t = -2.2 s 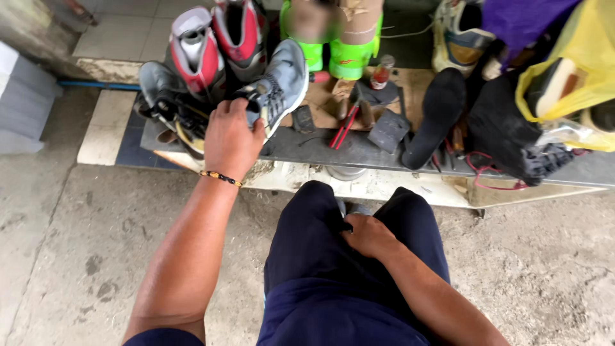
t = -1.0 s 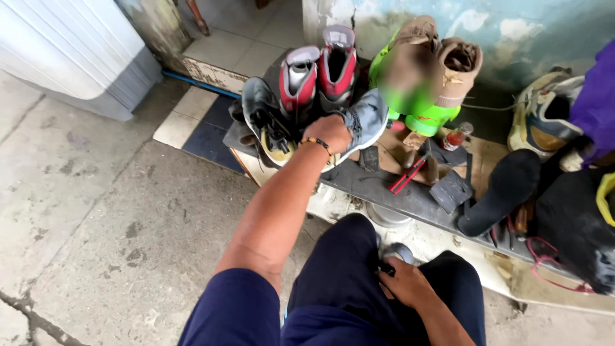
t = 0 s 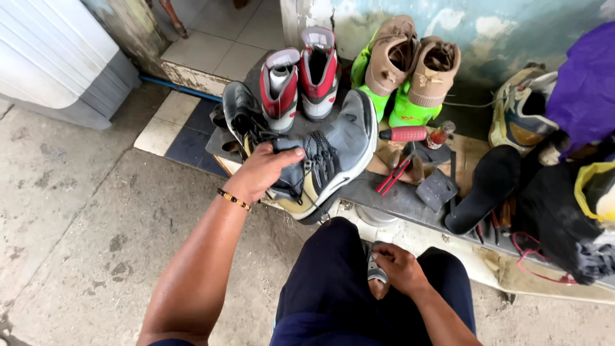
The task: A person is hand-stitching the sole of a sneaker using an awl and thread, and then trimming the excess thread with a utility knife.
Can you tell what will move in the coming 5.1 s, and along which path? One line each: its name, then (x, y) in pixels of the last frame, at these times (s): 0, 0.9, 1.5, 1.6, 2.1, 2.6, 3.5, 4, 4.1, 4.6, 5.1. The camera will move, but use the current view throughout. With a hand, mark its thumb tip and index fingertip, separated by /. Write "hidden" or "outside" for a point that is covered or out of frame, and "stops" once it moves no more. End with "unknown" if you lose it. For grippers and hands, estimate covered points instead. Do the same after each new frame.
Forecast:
gray and tan Nike sneaker: (322, 161) (355, 238) (371, 261) (371, 259) (358, 263) (377, 274) (410, 279) (413, 279) (409, 282) (401, 287) (399, 289)
red-handled stitching awl: (404, 134) (448, 225) (462, 246) (464, 244) (452, 242) (483, 270) (504, 290) (503, 294) (501, 295) (500, 295) (496, 293)
left hand: (303, 149)/(304, 153) (335, 229)/(337, 228) (348, 284)/(354, 265) (344, 278)/(351, 267) (316, 245)/(320, 234) (333, 263)/(335, 258) (363, 247)/(363, 244) (366, 242)/(371, 244) (359, 248)/(358, 253) (372, 278)/(384, 283) (375, 287)/(378, 294)
right hand: (376, 256)/(374, 250) (462, 239)/(453, 211) (453, 252)/(448, 240) (451, 251)/(449, 239) (437, 242)/(435, 231) (465, 273)/(463, 262) (499, 299)/(492, 287) (493, 303)/(481, 289) (492, 303)/(478, 289) (485, 307)/(471, 294) (477, 304)/(466, 294)

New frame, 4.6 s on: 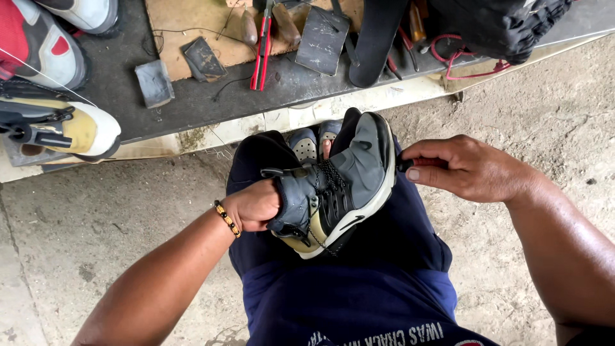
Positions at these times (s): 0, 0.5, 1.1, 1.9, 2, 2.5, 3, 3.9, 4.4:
gray and tan Nike sneaker: (334, 187) (332, 192) (338, 185) (347, 203) (349, 202) (317, 204) (321, 199) (315, 196) (302, 197)
red-handled stitching awl: (419, 163) (413, 166) (415, 156) (400, 143) (401, 142) (372, 151) (378, 162) (383, 164) (404, 159)
left hand: (300, 200)/(318, 192) (307, 206)/(314, 211) (315, 205)/(321, 205) (287, 165)/(292, 166) (287, 166)/(292, 167) (277, 202)/(282, 202) (283, 226)/(287, 228) (285, 223)/(288, 225) (280, 222)/(283, 224)
right hand: (412, 176)/(398, 164) (403, 177)/(392, 167) (408, 166)/(398, 157) (398, 151)/(424, 141) (398, 152)/(419, 143) (366, 158)/(370, 150) (373, 178)/(389, 173) (371, 179)/(396, 170) (361, 178)/(406, 162)

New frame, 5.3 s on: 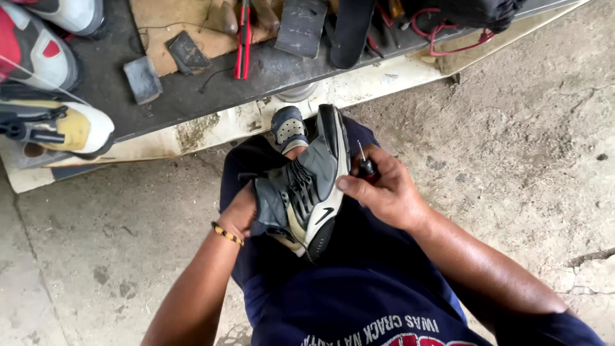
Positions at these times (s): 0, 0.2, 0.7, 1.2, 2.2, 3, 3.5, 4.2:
red-handled stitching awl: (367, 167) (381, 164) (390, 169) (382, 155) (388, 167) (394, 169) (403, 172) (378, 166)
left hand: (270, 223)/(272, 224) (271, 222)/(273, 224) (271, 213)/(271, 215) (262, 205)/(262, 209) (237, 195)/(227, 178) (251, 205)/(253, 206) (242, 206)/(246, 213) (254, 206)/(260, 206)
right hand: (342, 182)/(354, 174) (369, 171)/(368, 172) (377, 173)/(372, 161) (375, 157)/(367, 159) (369, 169)/(369, 150) (379, 169)/(376, 156) (405, 175)/(397, 136) (342, 174)/(362, 148)

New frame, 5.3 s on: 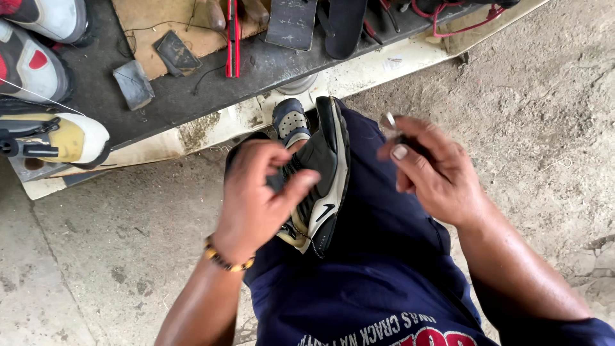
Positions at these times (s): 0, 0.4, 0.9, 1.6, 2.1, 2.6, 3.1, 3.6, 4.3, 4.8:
gray and tan Nike sneaker: (312, 183) (316, 176) (318, 175) (322, 184) (323, 183) (322, 184) (326, 191) (335, 177) (345, 188) (348, 189)
red-handled stitching awl: (406, 142) (383, 167) (379, 166) (397, 169) (393, 168) (412, 163) (414, 173) (430, 168) (435, 183) (432, 183)
left hand: (306, 168)/(280, 151) (346, 170)/(319, 142) (346, 170)/(320, 145) (351, 179)/(334, 157) (354, 184)/(338, 157) (259, 183)/(267, 193) (293, 212)/(314, 187) (282, 187)/(319, 155) (305, 205)/(345, 183) (332, 224)/(361, 194)
right hand: (397, 149)/(386, 130) (371, 174)/(370, 153) (368, 171)/(368, 156) (390, 169)/(389, 163) (382, 170)/(383, 162) (400, 172)/(398, 161) (400, 185)/(397, 172) (413, 180)/(409, 167) (424, 193)/(424, 181) (423, 193)/(444, 187)

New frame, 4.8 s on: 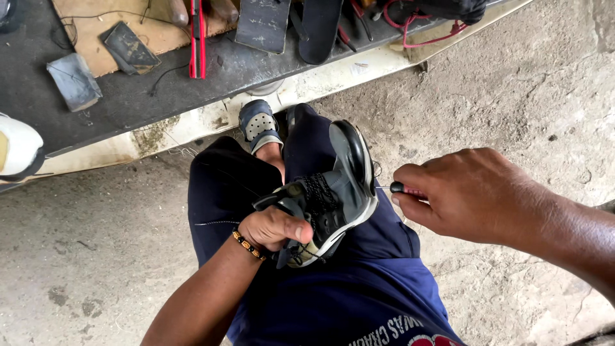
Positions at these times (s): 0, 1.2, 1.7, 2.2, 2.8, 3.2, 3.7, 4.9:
gray and tan Nike sneaker: (325, 197) (303, 195) (300, 190) (301, 185) (309, 201) (310, 199) (314, 197) (293, 188)
red-handled stitching awl: (407, 190) (380, 174) (378, 166) (374, 167) (377, 185) (378, 175) (380, 173) (393, 162)
left hand: (311, 235)/(338, 201) (237, 215)/(244, 201) (193, 257)/(193, 248) (258, 212)/(275, 204) (260, 210)/(273, 196) (249, 208)/(259, 198) (257, 204)/(266, 196) (263, 202)/(272, 195)
right hand: (399, 200)/(419, 194) (370, 188)/(366, 170) (367, 181)/(363, 169) (362, 180)/(360, 172) (367, 198)/(364, 187) (367, 185)/(359, 178) (373, 177)/(376, 175) (353, 176)/(390, 166)

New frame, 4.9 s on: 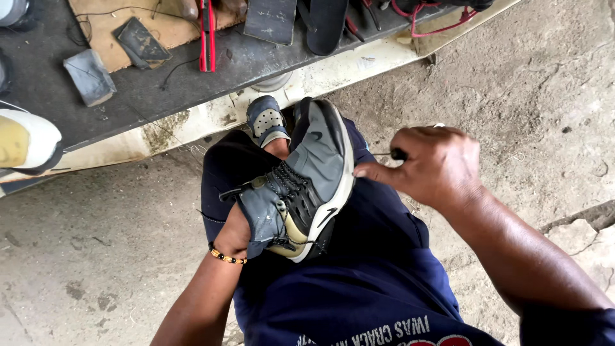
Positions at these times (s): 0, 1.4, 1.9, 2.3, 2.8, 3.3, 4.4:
gray and tan Nike sneaker: (300, 185) (288, 186) (291, 185) (288, 188) (288, 184) (287, 183) (288, 189)
red-handled stitching awl: (399, 154) (429, 167) (351, 160) (354, 166) (374, 146) (385, 152) (365, 159)
left hand: (271, 198)/(279, 192) (250, 205)/(264, 198) (248, 209)/(255, 210) (189, 210)/(183, 214) (227, 198)/(226, 190) (234, 197)/(230, 186) (239, 214)/(236, 220)
right hand: (359, 169)/(395, 158) (422, 167)/(405, 173) (311, 181)/(340, 161) (325, 176)/(341, 158) (360, 147)/(352, 133) (374, 158)/(367, 146) (323, 178)/(354, 143)

